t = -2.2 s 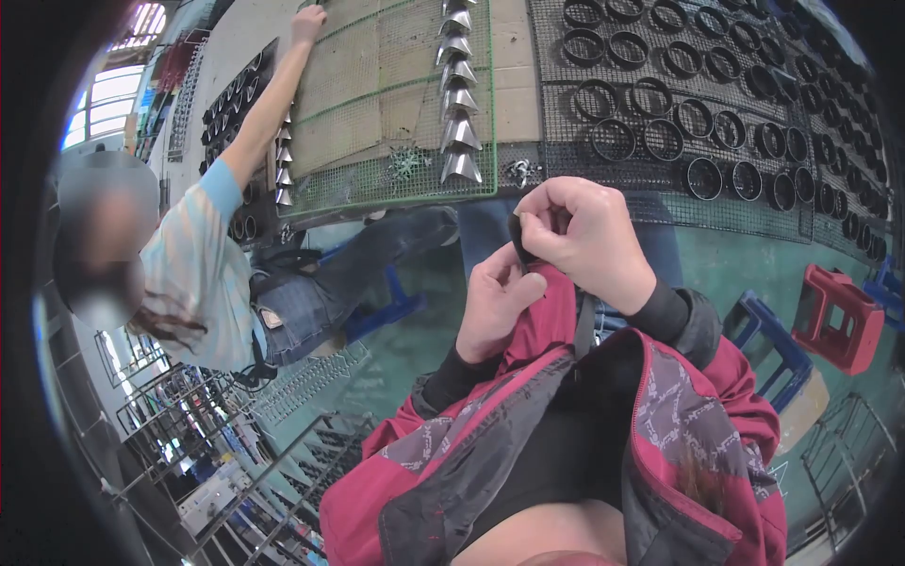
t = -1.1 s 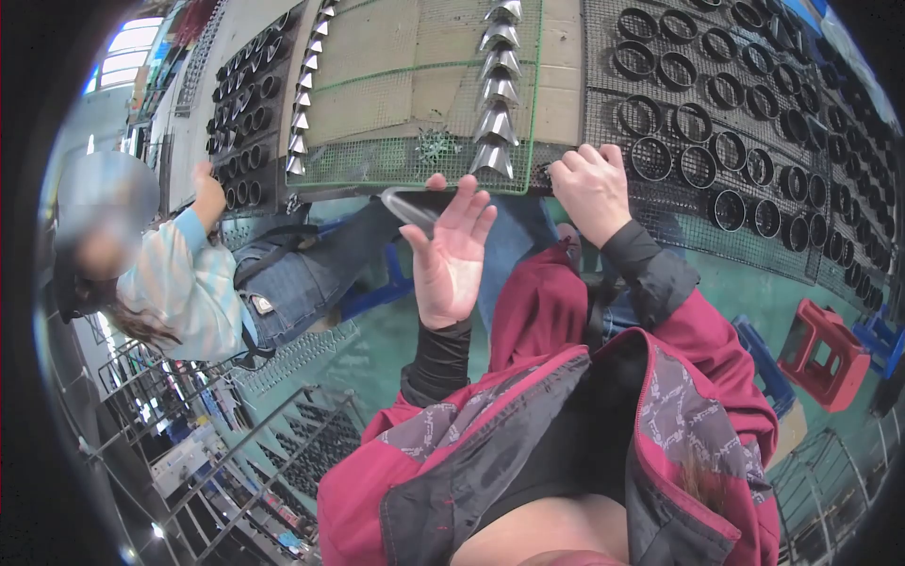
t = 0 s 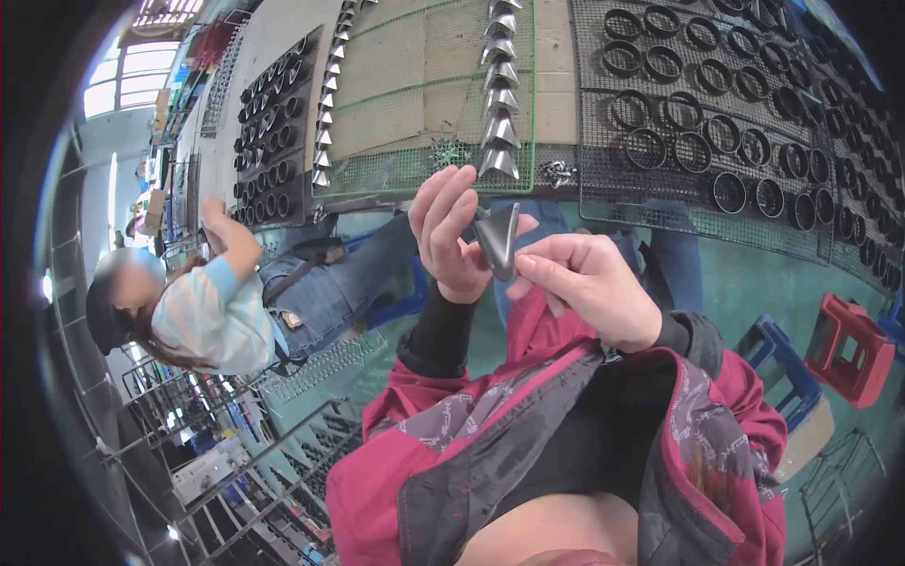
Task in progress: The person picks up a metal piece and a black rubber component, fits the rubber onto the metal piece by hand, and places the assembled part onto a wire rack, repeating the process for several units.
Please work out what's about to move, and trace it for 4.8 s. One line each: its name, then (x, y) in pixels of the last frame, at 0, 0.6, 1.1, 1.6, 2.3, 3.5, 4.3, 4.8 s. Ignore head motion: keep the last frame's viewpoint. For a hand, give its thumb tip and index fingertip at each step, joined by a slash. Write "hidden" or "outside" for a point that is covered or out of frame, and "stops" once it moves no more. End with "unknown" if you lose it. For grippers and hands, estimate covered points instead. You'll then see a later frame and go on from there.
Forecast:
curved triangular metal piece: (498, 236) (501, 249) (515, 251) (509, 264) (485, 255) (407, 86) outside outside
left hand: (532, 221)/(473, 196) (529, 228)/(485, 218) (542, 233)/(504, 224) (533, 253)/(506, 243) (488, 248)/(477, 222) (440, 98)/(404, 74) outside outside
right hand: (519, 258)/(510, 278) (514, 273)/(519, 301) (534, 279)/(542, 297) (562, 257)/(568, 267) (525, 231)/(514, 237) (574, 187)/(572, 178) (719, 145)/(706, 133) (785, 148)/(778, 131)

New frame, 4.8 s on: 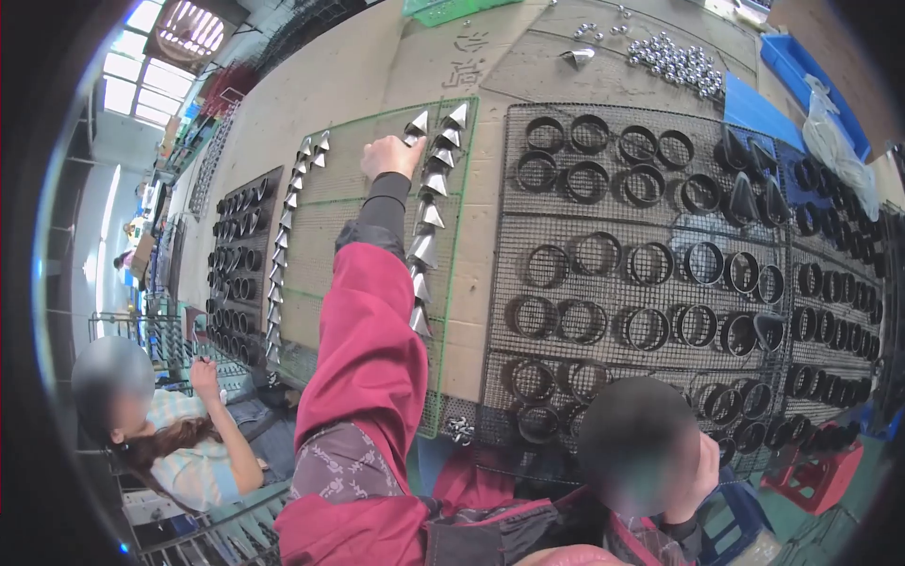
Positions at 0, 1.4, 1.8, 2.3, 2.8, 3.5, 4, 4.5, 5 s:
curved triangular metal piece: (412, 139) hidden (339, 232) (339, 232) hidden hidden hidden hidden hidden
curved triangular metal piece: (768, 331) (666, 411) (405, 474) (400, 480) (412, 486) (411, 496) (409, 503) (427, 498) (429, 494)
left hand: (421, 141)/(396, 157) (435, 496)/(430, 469) (414, 518)/(413, 467) (413, 519)/(417, 490) (419, 522)/(430, 500) (403, 529)/(425, 490) (402, 539)/(426, 499) (417, 527)/(441, 503) (426, 526)/(440, 497)
right hand: (689, 443)/(687, 428) (638, 451)/(669, 418) (381, 517)/(393, 488) (365, 513)/(377, 481) (379, 506)/(383, 497) (395, 507)/(395, 506) (391, 508)/(396, 508) (414, 505)/(413, 508) (415, 501)/(414, 499)

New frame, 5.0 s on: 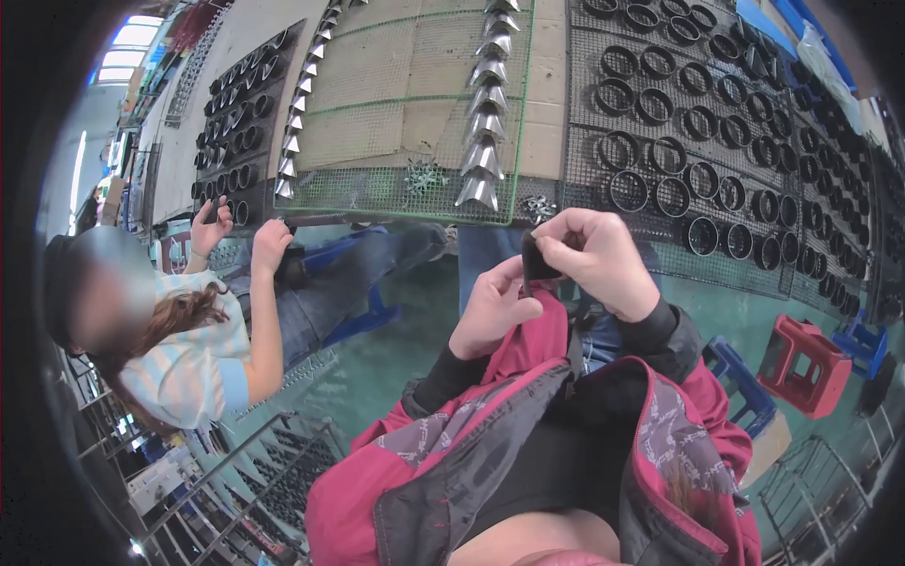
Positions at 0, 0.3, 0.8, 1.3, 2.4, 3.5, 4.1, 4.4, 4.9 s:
curved triangular metal piece: (536, 260) (533, 271) (425, 239) (414, 248) (475, 281) (452, 292) (464, 292) (455, 282) (399, 122)
left hand: (536, 306)/(554, 257) (537, 299)/(528, 277) (440, 265)/(432, 248) (397, 276)/(434, 241) (510, 273)/(451, 261) (470, 277)/(428, 287) (479, 281)/(456, 278) (478, 271)/(447, 254) (421, 133)/(388, 97)
right hand: (544, 241)/(538, 245) (528, 254)/(524, 260) (543, 229)/(536, 233) (529, 209)/(533, 214) (490, 325)/(479, 336) (450, 330)/(464, 354) (522, 283)/(525, 291) (570, 231)/(575, 237) (548, 204)/(557, 213)

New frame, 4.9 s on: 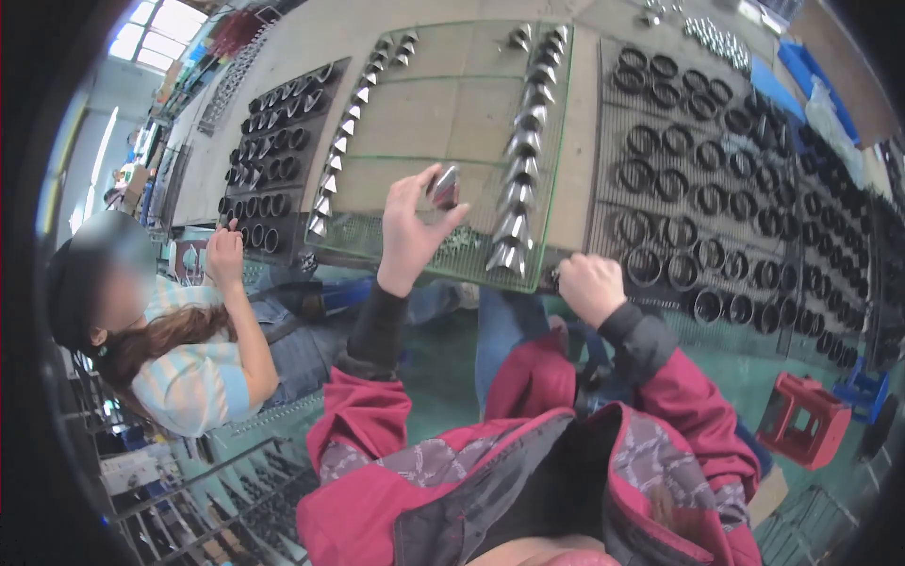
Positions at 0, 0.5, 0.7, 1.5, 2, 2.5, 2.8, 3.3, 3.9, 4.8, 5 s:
curved triangular metal piece: (444, 187) (495, 69) (505, 59) (518, 44) (512, 57) (512, 57) (512, 57) (512, 57) (512, 57) hidden hidden
curved triangular metal piece: (764, 130) (764, 130) (764, 130) (764, 130) (770, 133) (764, 124) (630, 265) (545, 320) (547, 334) (551, 322) (542, 320)
left hand: (467, 205)/(441, 166) (508, 70)/(481, 67) (518, 64)/(492, 60) (551, 41)/(533, 31) (712, 155)/(727, 147) (677, 239)/(675, 207) (640, 302)/(634, 265) (548, 375)/(570, 325) (548, 367)/(573, 346) (552, 367)/(567, 330) (545, 360)/(558, 316)
right hand: (571, 276)/(578, 284) (621, 265)/(621, 246) (658, 259)/(655, 246) (737, 230)/(740, 236) (760, 118)/(778, 116) (757, 126)/(764, 121) (643, 276)/(644, 247) (573, 315)/(564, 300) (561, 319)/(562, 324) (570, 316)/(568, 319) (582, 316)/(576, 318)

